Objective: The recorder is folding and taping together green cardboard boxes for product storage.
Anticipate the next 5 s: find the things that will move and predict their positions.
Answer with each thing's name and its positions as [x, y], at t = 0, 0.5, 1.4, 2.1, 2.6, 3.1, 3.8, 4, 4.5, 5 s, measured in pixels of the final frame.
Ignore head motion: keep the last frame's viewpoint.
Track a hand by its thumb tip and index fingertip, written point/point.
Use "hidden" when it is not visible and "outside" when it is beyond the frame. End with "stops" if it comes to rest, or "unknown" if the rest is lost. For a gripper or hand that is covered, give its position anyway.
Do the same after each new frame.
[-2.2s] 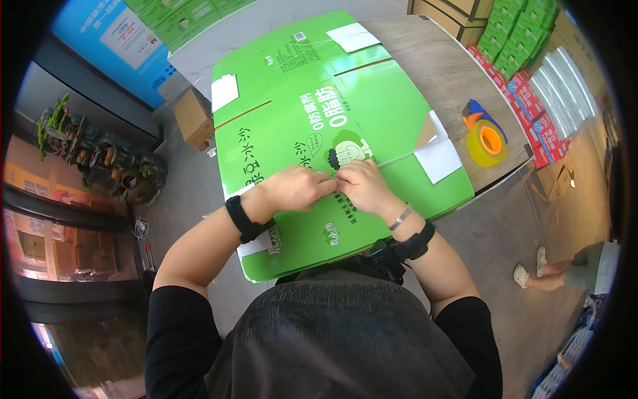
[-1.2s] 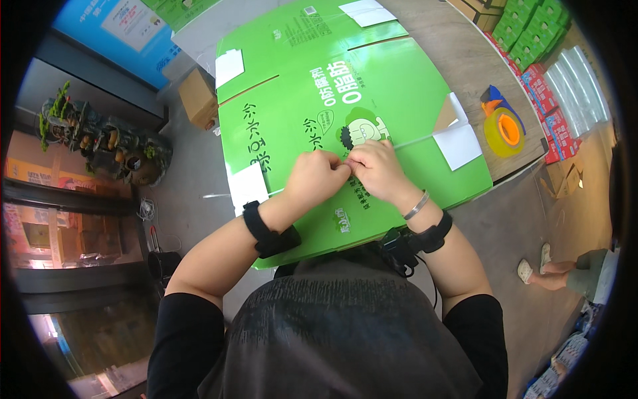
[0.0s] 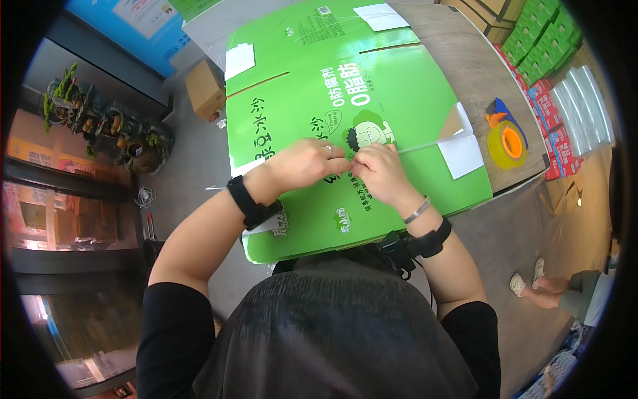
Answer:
green printed cardboard box: [347, 112] [347, 112] [347, 112] [347, 112] [347, 112] [347, 112] [347, 112] [336, 105] [337, 104] [331, 91]
clear plastic packing strap: [351, 162] [354, 156] [352, 162] [353, 157] [323, 176] [201, 219] hidden hidden hidden [346, 79]
left hand: [331, 170]/[342, 165] [337, 168]/[335, 163] [333, 174]/[339, 168] [335, 173]/[338, 166] [217, 212]/[213, 209] [158, 227]/[161, 222] [238, 230]/[229, 216] [251, 218]/[241, 198] [259, 217]/[271, 205] [231, 177]/[253, 167]
right hand: [352, 165]/[356, 171] [352, 164]/[360, 173] [352, 163]/[357, 170] [352, 163]/[359, 171] [354, 162]/[359, 171] [401, 130]/[393, 149] [493, 156]/[509, 137] [424, 220]/[413, 194] [481, 172]/[495, 159] [447, 177]/[452, 182]

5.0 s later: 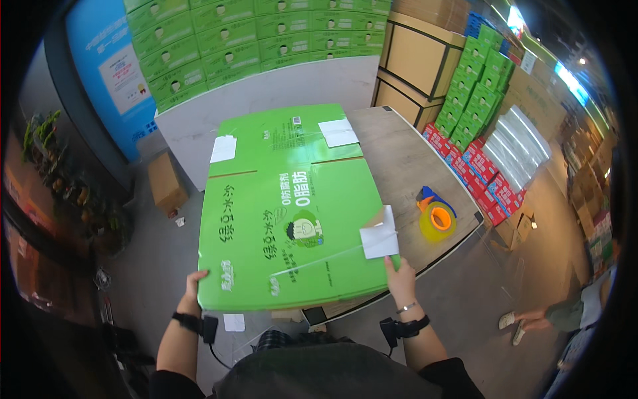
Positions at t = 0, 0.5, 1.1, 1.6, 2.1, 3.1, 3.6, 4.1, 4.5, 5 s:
green printed cardboard box: [284, 199] [291, 155] [293, 150] [291, 141] [249, 187] [298, 204] outside outside outside outside
stack of flat green cartons: hidden [283, 170] [283, 169] [292, 155] stops
clear plastic packing strap: [314, 261] [314, 261] [314, 261] [314, 261] [314, 261] [314, 261] [354, 163] [247, 270] [156, 358] hidden
white cardboard edge protector: [380, 235] [380, 235] [380, 235] [380, 235] [380, 235] [380, 235] [351, 214] [286, 330] [242, 396] [261, 275]
white cardboard edge protector: [338, 133] [338, 133] [338, 133] [338, 133] [338, 133] [338, 133] [338, 133] [338, 133] [338, 133] [355, 113]
left hand: [203, 273]/[221, 266] [201, 178]/[193, 186] [210, 164]/[196, 160] [190, 159]/[189, 159] [132, 219]/[136, 222] outside unknown
right hand: [386, 257]/[392, 261] [334, 216]/[345, 229] [331, 222]/[346, 232] [328, 198]/[340, 201] [384, 267]/[388, 252] [373, 166]/[368, 157] [341, 216]/[336, 203] outside [254, 396]/[235, 383] [333, 125]/[336, 118]

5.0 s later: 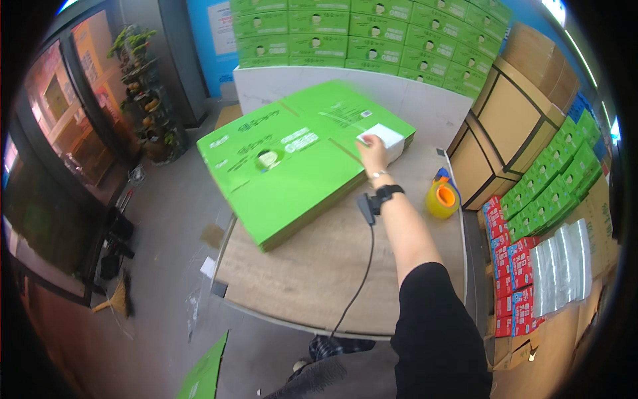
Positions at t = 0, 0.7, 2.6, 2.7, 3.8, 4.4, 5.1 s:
green printed cardboard box: [204, 377] [126, 257] [214, 191] [213, 187] [119, 235] [200, 211] [253, 152]
stack of flat green cartons: [304, 155] [304, 155] [304, 155] [304, 155] [304, 155] [325, 170] [353, 155]
white cardboard edge protector: [384, 141] [386, 152] [270, 287] [373, 298] hidden hidden hidden
left hand: outside [123, 338]/[124, 325] [189, 232]/[191, 220] [194, 230]/[196, 219] [71, 240]/[76, 225] [147, 282]/[152, 269] [206, 209]/[200, 198]
right hand: [354, 142]/[363, 137] [398, 168]/[397, 159] [215, 376]/[220, 365] outside/[279, 392] [162, 253]/[165, 252] [306, 238]/[311, 203] [330, 215]/[334, 181]

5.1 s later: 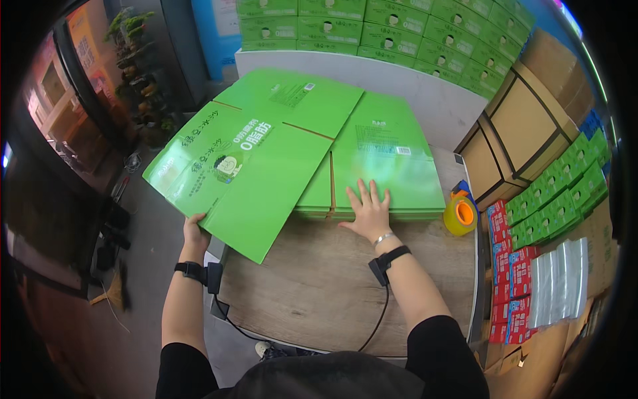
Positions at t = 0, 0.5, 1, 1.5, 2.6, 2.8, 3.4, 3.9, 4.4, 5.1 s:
green printed cardboard box: [254, 150] [244, 153] [193, 192] [188, 295] outside outside hidden hidden hidden outside
stack of flat green cartons: [369, 160] [372, 150] [386, 167] stops
left hand: [202, 214]/[195, 200] [184, 211]/[180, 195] [124, 305]/[116, 282] [145, 305]/[140, 294] [171, 287]/[155, 259] [242, 240]/[192, 187] unknown
right hand: [340, 226]/[347, 190] [347, 207]/[361, 170] [449, 205]/[477, 150] [377, 271]/[485, 126] unknown

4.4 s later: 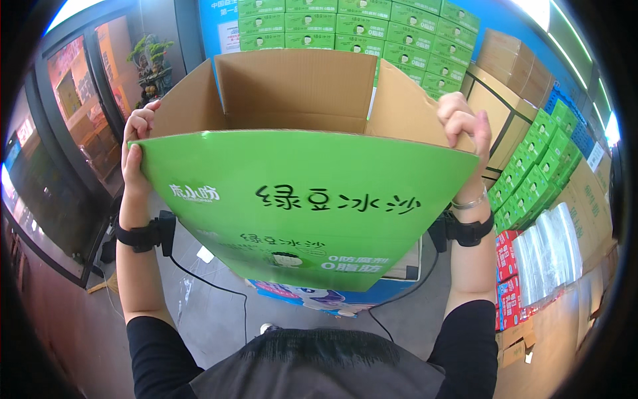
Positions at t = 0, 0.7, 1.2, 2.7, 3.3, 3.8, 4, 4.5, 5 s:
green printed cardboard box: [304, 180] [280, 165] [278, 177] [291, 171] [291, 163] [285, 178] [289, 179] [291, 97] [306, 191]
left hand: [134, 144]/[146, 132] [182, 216]/[174, 169] [188, 226]/[211, 194] [217, 192]/[223, 179] [229, 208]/[220, 180] [205, 146]/[195, 137] [221, 145]/[219, 156] [159, 138]/[154, 107] [228, 214]/[226, 197]
right hand: [481, 114]/[455, 142] [404, 202]/[408, 152] [399, 184]/[385, 172] [365, 179]/[365, 165] [344, 89]/[339, 71] [348, 162]/[340, 140] [353, 151]/[351, 130] [468, 125]/[463, 99] [371, 267]/[366, 252]

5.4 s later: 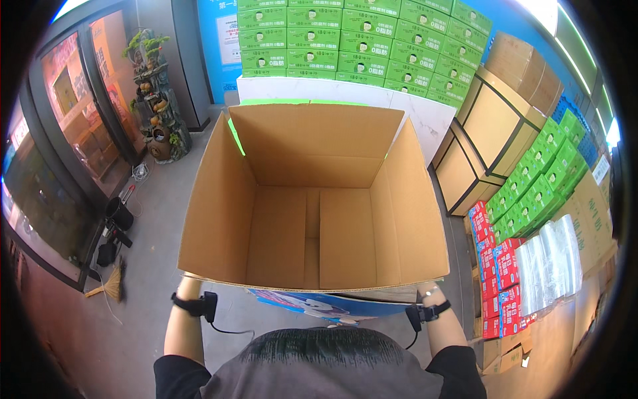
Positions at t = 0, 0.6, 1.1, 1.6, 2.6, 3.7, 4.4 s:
green printed cardboard box: [314, 204] [312, 210] [314, 211] [313, 213] [311, 224] [314, 225] [317, 222]
left hand: [174, 255]/[194, 214] [222, 260]/[258, 241] [236, 287]/[256, 259] [241, 266]/[247, 241] [254, 258]/[257, 241] [257, 259]/[260, 242] [273, 246]/[273, 206]
right hand: [417, 257]/[411, 237] [397, 267]/[363, 244] [382, 292]/[366, 268] [386, 266]/[386, 241] [360, 167]/[366, 145] [363, 222]/[357, 204] [422, 173]/[426, 172]

